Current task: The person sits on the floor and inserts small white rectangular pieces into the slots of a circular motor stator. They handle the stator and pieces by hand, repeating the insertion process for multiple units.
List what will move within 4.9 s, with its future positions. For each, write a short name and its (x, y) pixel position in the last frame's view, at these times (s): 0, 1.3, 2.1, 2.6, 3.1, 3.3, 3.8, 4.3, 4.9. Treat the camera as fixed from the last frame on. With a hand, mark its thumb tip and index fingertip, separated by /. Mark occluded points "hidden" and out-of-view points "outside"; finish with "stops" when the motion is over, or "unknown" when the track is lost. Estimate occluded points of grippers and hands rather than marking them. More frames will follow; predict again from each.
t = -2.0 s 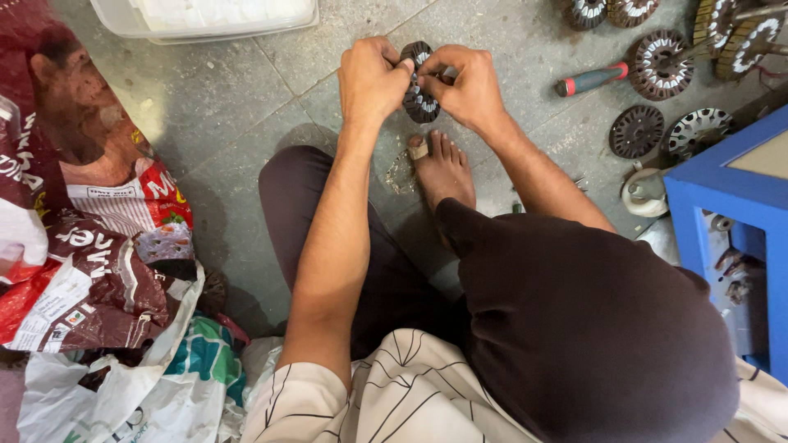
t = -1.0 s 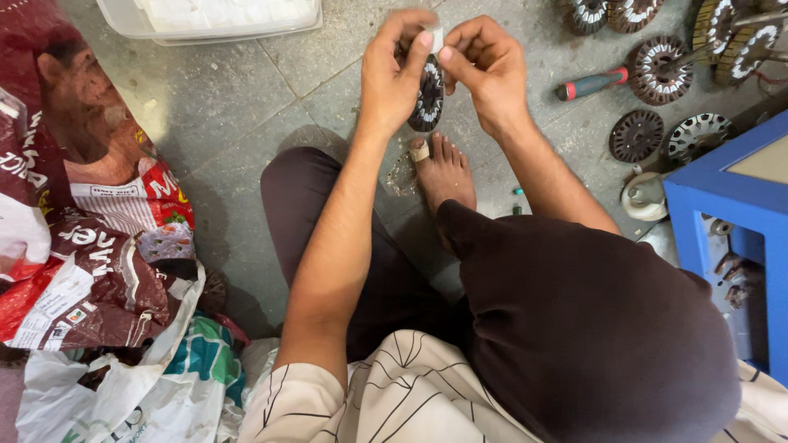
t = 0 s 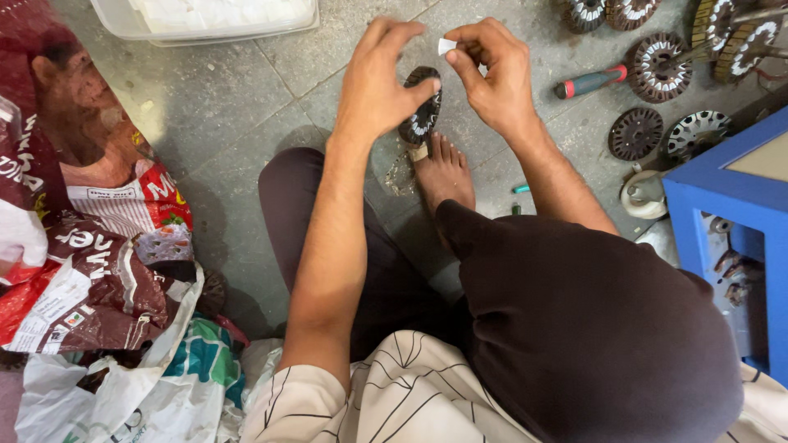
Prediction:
dark stator with white slot liners: (420, 105) (419, 84) (438, 74) (498, 61) (551, 51) stops
small white insulation piece: (447, 47) (421, 78) hidden hidden hidden hidden hidden hidden hidden
left hand: (430, 81)/(416, 39) (411, 72)/(400, 69) (418, 79)/(431, 58) (412, 62)/(411, 43) (413, 61)/(412, 42) (351, 104)/(347, 89) (202, 288)/(198, 259) (189, 288)/(180, 285) (196, 293)/(181, 296)
right hand: (450, 53)/(452, 41) (425, 91)/(429, 69) (434, 109)/(451, 59) (520, 64)/(525, 67) (551, 80)/(535, 77) (542, 90)/(530, 89) (521, 101)/(514, 103) (527, 112)/(520, 111) (521, 113)/(514, 105)

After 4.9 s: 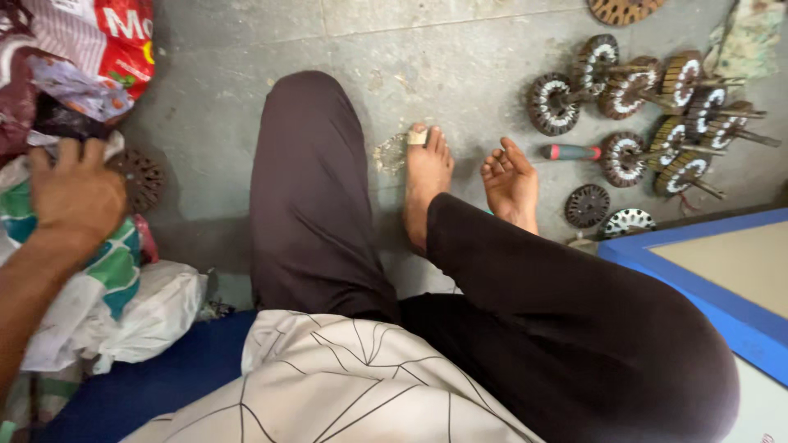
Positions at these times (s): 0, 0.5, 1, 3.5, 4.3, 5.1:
rusty brown stator with shaft: (133, 181) (305, 118) (470, 63) (445, 58) stops
bunch of white insulation pieces: hidden hidden hidden outside (492, 184) (484, 143)
left hand: (122, 182)/(103, 179) (259, 125)/(253, 148) (449, 51)/(445, 56) (448, 22)/(430, 18) (486, 166)/(489, 159) (425, 74)/(421, 69)
right hand: (510, 148)/(505, 141) (485, 129)/(476, 116) (482, 47)/(487, 60) outside (511, 139)/(484, 155) (494, 70)/(482, 116)

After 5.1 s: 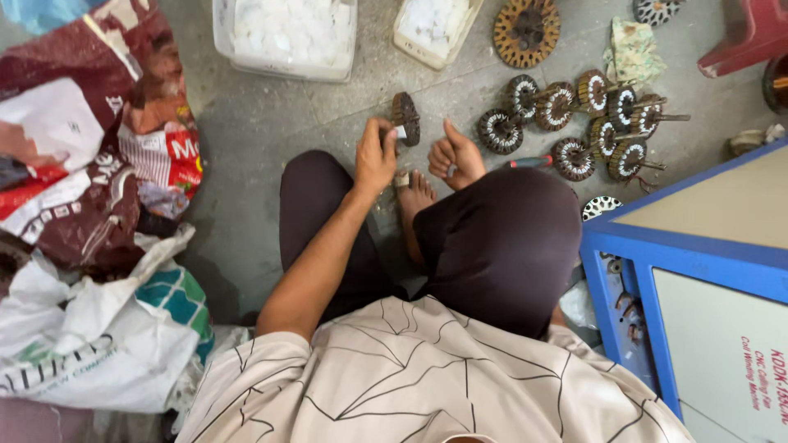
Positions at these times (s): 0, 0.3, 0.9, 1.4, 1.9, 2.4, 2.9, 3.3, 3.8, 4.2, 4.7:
bunch of white insulation pieces: (451, 170) (443, 156) (431, 133) (435, 124) hidden hidden hidden hidden (427, 134) (428, 140) hidden
small white insulation piece: (400, 132) (395, 134) (404, 130) (411, 115) (406, 112) (406, 121) (408, 125) (408, 128) (406, 128) hidden hidden
left hand: (393, 132)/(390, 129) (389, 131)/(383, 128) (402, 131)/(398, 128) (408, 120)/(406, 114) (395, 126)/(391, 112) (395, 137)/(394, 118) (396, 140)/(395, 122) (395, 141)/(395, 123) (395, 140)/(394, 122) (418, 132)/(418, 118) (404, 118)/(404, 113)
right hand: (442, 118)/(443, 151) (399, 135)/(400, 129) (409, 130)/(411, 127) (415, 117)/(413, 108) (412, 112)/(411, 109) (413, 122)/(411, 119) (413, 131)/(417, 116) (413, 131)/(416, 126) (410, 130)/(412, 126) (439, 104)/(413, 110) (416, 128)/(419, 115)

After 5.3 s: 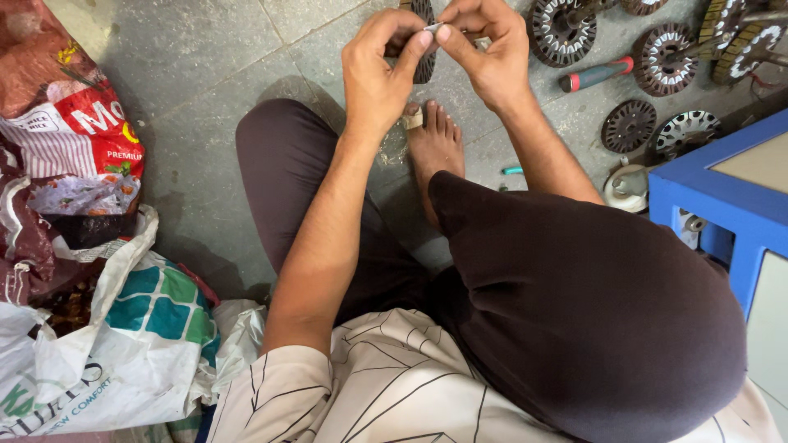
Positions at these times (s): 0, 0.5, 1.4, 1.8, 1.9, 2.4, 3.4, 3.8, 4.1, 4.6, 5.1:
bunch of white insulation pieces: hidden hidden hidden hidden hidden hidden (457, 71) (458, 65) (464, 56) (476, 39) (484, 38)
small white insulation piece: (432, 27) (426, 43) (414, 38) (418, 28) (417, 28) (416, 30) hidden hidden hidden hidden hidden
left hand: (426, 32)/(419, 28) (422, 47)/(418, 45) (409, 44)/(397, 32) (397, 37)/(392, 18) (398, 37)/(393, 18) (396, 43)/(394, 25) (448, 56)/(446, 47) (443, 42)/(433, 38) (406, 18)/(405, 16) (421, 28)/(422, 23) (427, 32)/(423, 27)
right hand: (439, 32)/(446, 22) (432, 47)/(436, 33) (422, 35)/(423, 29) (429, 36)/(431, 23) (426, 32)/(428, 18) (422, 33)/(424, 24) (475, 5)/(424, 6) outside/(418, 11) (436, 39)/(432, 25) (432, 27)/(436, 20) (442, 28)/(448, 22)

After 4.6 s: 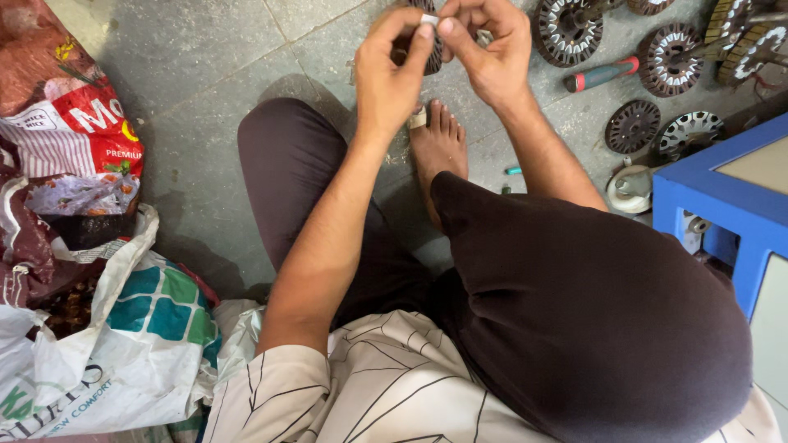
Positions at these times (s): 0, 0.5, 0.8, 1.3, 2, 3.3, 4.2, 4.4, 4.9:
rusty brown stator with shaft: (424, 33) (424, 33) (424, 33) (424, 33) (421, 43) (430, 63) stops
bunch of white insulation pieces: (484, 38) (492, 37) (490, 41) (491, 35) hidden (464, 64) hidden hidden (483, 49)
small white insulation piece: (430, 21) (440, 25) (444, 38) (442, 23) (422, 44) hidden hidden hidden hidden
left hand: (428, 26)/(429, 22) (434, 31)/(430, 26) (435, 41)/(431, 43) (430, 38)/(429, 29) (405, 40)/(401, 28) (439, 52)/(436, 33) (420, 28)/(413, 22) (431, 34)/(426, 27) (431, 36)/(429, 36)
right hand: (440, 26)/(443, 19) (449, 27)/(455, 21) (445, 38)/(457, 37) (447, 27)/(447, 18) (430, 39)/(430, 32) (479, 2)/(425, 38) (447, 30)/(455, 41) (454, 21)/(455, 37) (446, 34)/(454, 34)

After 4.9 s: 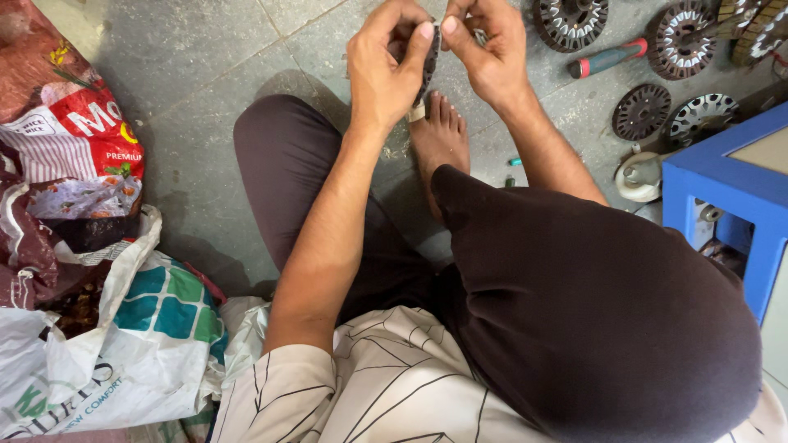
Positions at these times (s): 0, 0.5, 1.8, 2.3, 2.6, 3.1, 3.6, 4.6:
rusty brown stator with shaft: (424, 59) (424, 59) (417, 44) stops
bunch of white insulation pieces: (480, 37) (480, 37) hidden hidden (464, 57) (462, 59) (481, 46) hidden
small white insulation piece: (437, 23) (434, 17) (418, 35) (417, 43) hidden hidden hidden hidden
left hand: (426, 25)/(423, 25) (417, 38)/(417, 22) (397, 19)/(393, 20) (398, 22)/(388, 11) (447, 47)/(444, 32) (448, 48)/(441, 40) (410, 18)/outside (431, 28)/(427, 22)
right hand: (442, 23)/(450, 22) (439, 27)/(444, 14) (427, 40)/(429, 32) (420, 38)/(423, 32) outside/(433, 6) outside/(428, 12) (439, 34)/(450, 25) (449, 20)/(452, 24)

